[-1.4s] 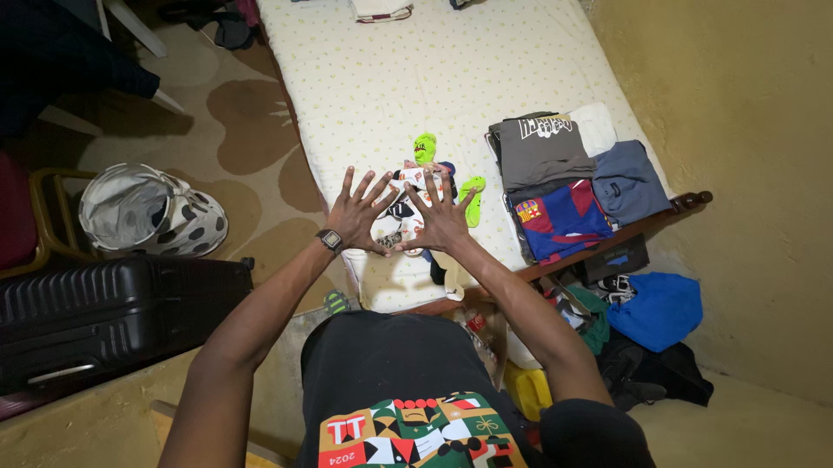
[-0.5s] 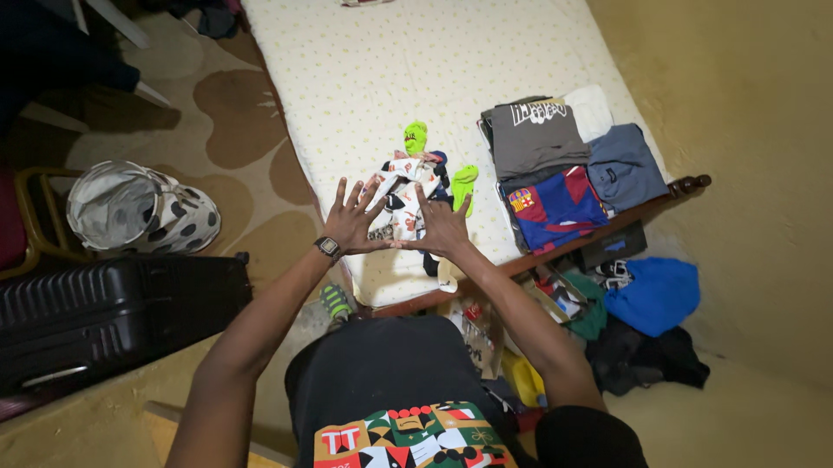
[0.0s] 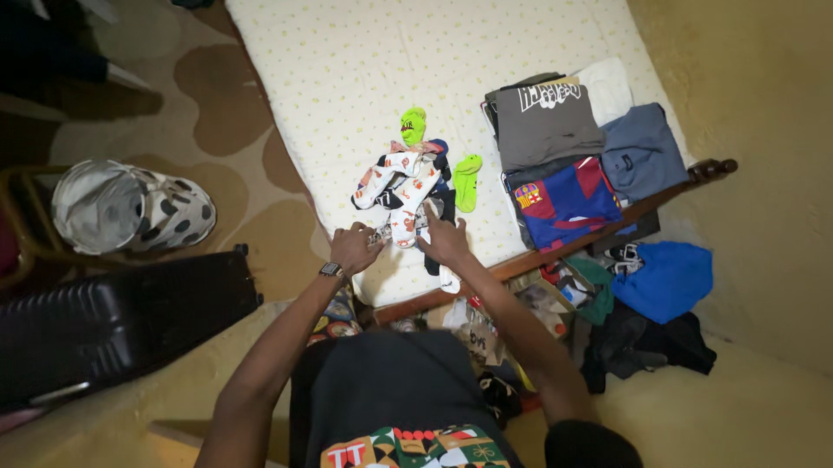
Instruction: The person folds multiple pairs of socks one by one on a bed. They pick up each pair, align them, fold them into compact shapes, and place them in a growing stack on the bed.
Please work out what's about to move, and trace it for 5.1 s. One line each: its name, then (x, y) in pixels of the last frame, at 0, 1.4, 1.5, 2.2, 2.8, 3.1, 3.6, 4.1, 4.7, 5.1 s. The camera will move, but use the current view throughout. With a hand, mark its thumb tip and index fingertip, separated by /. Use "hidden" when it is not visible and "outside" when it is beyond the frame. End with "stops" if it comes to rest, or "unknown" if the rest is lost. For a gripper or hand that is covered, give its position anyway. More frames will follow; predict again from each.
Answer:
white socks with orange and black pattern: (401, 192) (356, 197) (358, 198) (352, 207) (362, 216) (357, 197) (365, 232) (370, 232) (354, 216) (364, 214)
left hand: (385, 242)/(372, 232) (358, 219)/(352, 218) (352, 219)/(345, 221) (352, 205)/(332, 198) (353, 204)/(352, 191) (346, 202)/(337, 201) (360, 209)/(361, 204) (374, 221)/(387, 220) (348, 208)/(364, 200) (371, 221)/(377, 215)
right hand: (419, 241)/(430, 202) (359, 219)/(364, 206) (363, 216)/(367, 202) (351, 208)/(353, 192) (381, 197)/(367, 192) (361, 213)/(367, 193) (383, 212)/(359, 200) (391, 210)/(392, 199) (370, 217)/(376, 212) (377, 217)/(376, 202)

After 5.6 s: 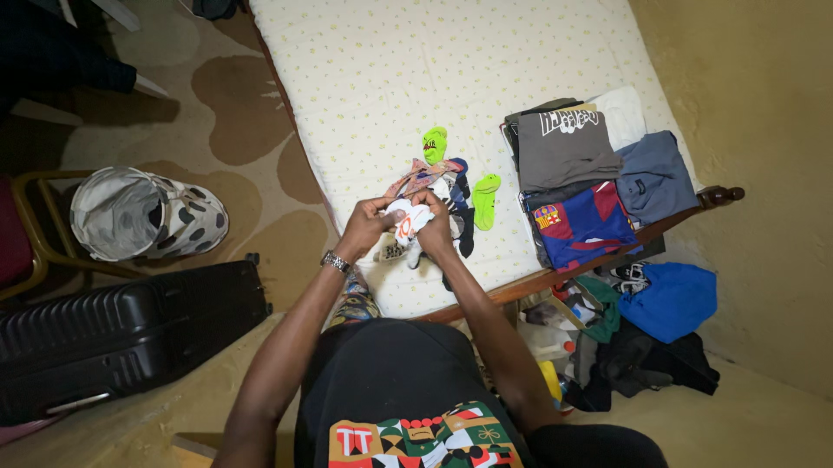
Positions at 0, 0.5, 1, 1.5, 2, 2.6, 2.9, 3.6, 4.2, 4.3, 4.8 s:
white socks with orange and black pattern: (407, 220) (382, 186) (329, 172) (317, 103) (369, 85) stops
pink, orange and purple sock: (410, 177) (410, 177) (410, 177) (410, 177) (399, 184) (410, 180) (387, 183) (412, 207) (407, 220) (406, 216) (393, 200)
left hand: (401, 213)/(405, 205) (343, 147)/(347, 136) (264, 145)/(264, 139) (322, 118)/(311, 107) (387, 205)/(385, 183) (394, 219)/(396, 209) (387, 189)/(388, 199) (404, 210)/(411, 213) (400, 221)/(406, 225) (389, 221)/(400, 218) (380, 201)/(376, 203)
right hand: (406, 213)/(411, 208) (405, 214)/(413, 218) (487, 221)/(490, 223) (406, 211)/(408, 204) (397, 194)/(395, 187) (399, 193)/(396, 180) (394, 219)/(399, 191) (404, 224)/(413, 212) (410, 231)/(415, 229) (418, 225)/(421, 222) (399, 207)/(409, 189)

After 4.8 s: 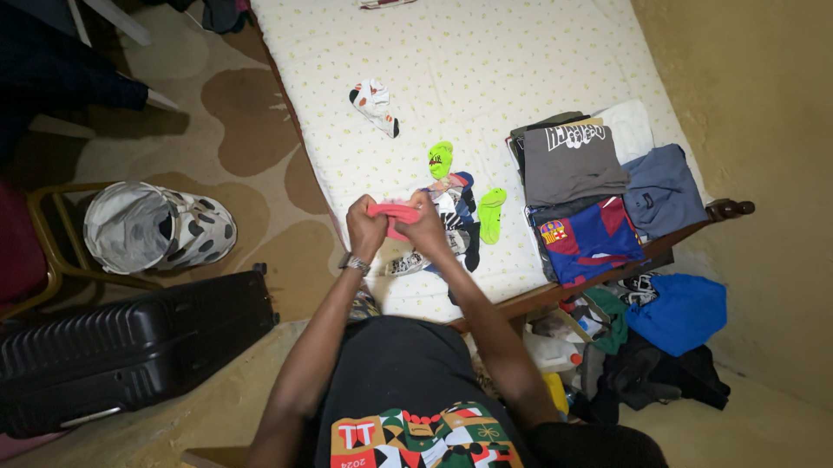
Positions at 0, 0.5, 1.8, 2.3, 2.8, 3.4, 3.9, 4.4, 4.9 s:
pink, orange and purple sock: (394, 216) (398, 214) (396, 196) (390, 229) (386, 241) (383, 208) (369, 167) (375, 180) (375, 180)
pink, orange and purple sock: (445, 185) (445, 185) (445, 185) (445, 185) (445, 185) (445, 185) (431, 182) (386, 198) (393, 205)
left hand: (383, 216)/(379, 219) (398, 216)/(389, 209) (386, 214)/(382, 206) (376, 208)/(374, 207) (382, 256)/(387, 222) (378, 228)/(381, 203) (370, 190)/(351, 175) (392, 203)/(392, 197) (407, 236)/(395, 206)
right hand: (401, 223)/(410, 205) (414, 203)/(414, 196) (396, 210)/(409, 201) (403, 214)/(401, 214) (395, 227)/(391, 223) (396, 207)/(385, 213) (422, 196)/(419, 202) (397, 242)/(400, 228) (401, 210)/(399, 200)

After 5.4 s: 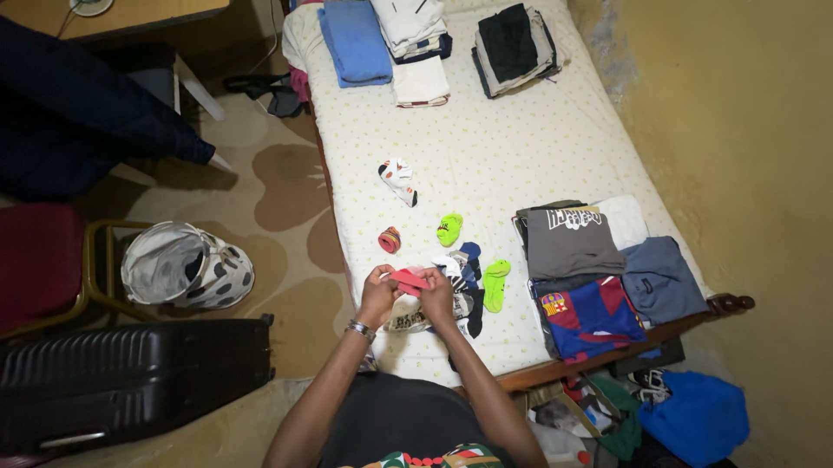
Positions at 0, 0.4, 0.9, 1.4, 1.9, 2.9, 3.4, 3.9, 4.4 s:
pink, orange and purple sock: (407, 281) (411, 289) (404, 282) (406, 270) (393, 283) (401, 271) (393, 285) (387, 284) (419, 247)
left hand: (398, 280)/(396, 272) (413, 297)/(406, 282) (400, 273)/(395, 271) (394, 273)/(383, 263) (383, 265)/(377, 268) (396, 276)/(392, 273) (380, 270)/(389, 264) (379, 279)/(382, 275) (363, 262)/(360, 250)
right hand: (419, 283)/(420, 277) (419, 283)/(420, 272) (422, 270)/(419, 263) (401, 285)/(414, 263) (409, 274)/(410, 263) (412, 256)/(417, 254) (401, 270)/(403, 265) (393, 291)/(393, 276) (428, 247)/(429, 247)

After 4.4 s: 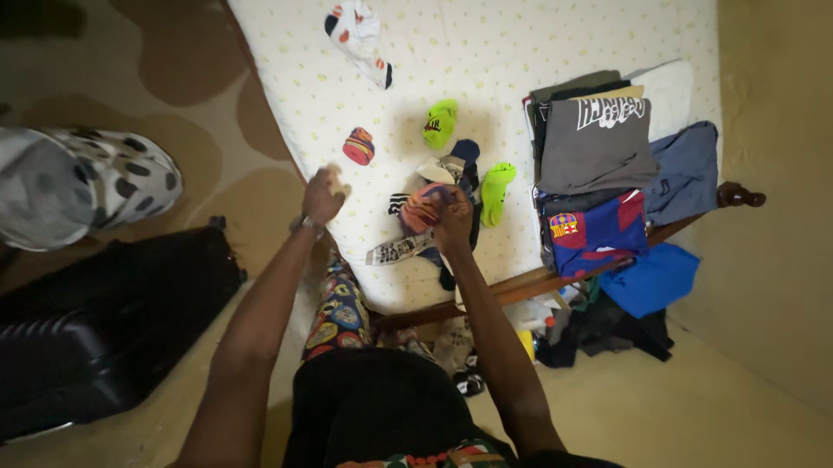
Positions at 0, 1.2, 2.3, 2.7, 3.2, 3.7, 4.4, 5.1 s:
pink, orange and purple sock: (359, 146) (403, 221) (416, 221) (397, 231) (396, 240) (312, 193) (163, 119) (373, 137)
pink, orange and purple sock: (424, 208) (413, 264) (426, 256) (406, 263) (402, 269) (320, 215) (158, 132) (373, 138)
left hand: (341, 191)/(334, 174) (415, 251)/(403, 223) (389, 238)/(389, 227) (391, 241)/(392, 222) (387, 234)/(396, 221) (233, 113)/(224, 113) (190, 89)/(160, 80) (372, 187)/(374, 184)
right hand: (434, 198)/(435, 195) (413, 241)/(417, 241) (440, 210)/(433, 214) (397, 246)/(414, 235) (395, 245)/(401, 234) (398, 266)/(397, 260) (509, 218)/(505, 209) (372, 150)/(382, 120)

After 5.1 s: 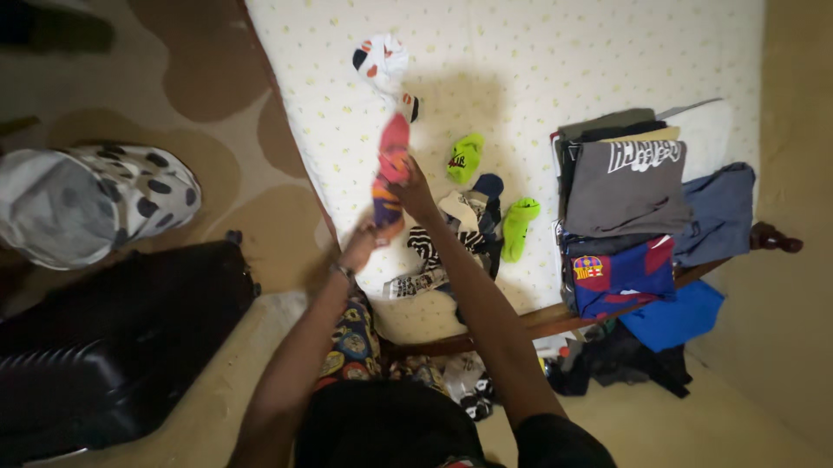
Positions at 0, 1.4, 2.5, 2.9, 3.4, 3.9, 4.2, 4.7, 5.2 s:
pink, orange and purple sock: (391, 175) (372, 104) stops
pink, orange and purple sock: (391, 179) (372, 109) stops
neon green sock with black lettering: (465, 157) (428, 183) (374, 235) (402, 269) (391, 284) (391, 281) (387, 316) (385, 330) (418, 309)
neon green sock: (518, 227) (528, 199) (411, 302) (434, 282) (415, 303) (408, 278) (408, 335) (396, 347) (421, 321)
left hand: (386, 222)/(388, 217) (413, 183)/(408, 177) (375, 239)/(395, 233) (406, 282)/(415, 280) (372, 269)/(388, 270) (360, 299)/(354, 313) (377, 292)/(370, 288) (371, 292)/(371, 278) (398, 351)/(393, 331)
right hand: (388, 186)/(401, 154) (513, 204)/(531, 196) (388, 326)/(397, 314) (406, 300)/(422, 265) (423, 283)/(422, 275) (412, 285)/(417, 279) (418, 314)/(412, 306) (397, 351)/(394, 343) (438, 290)/(442, 299)

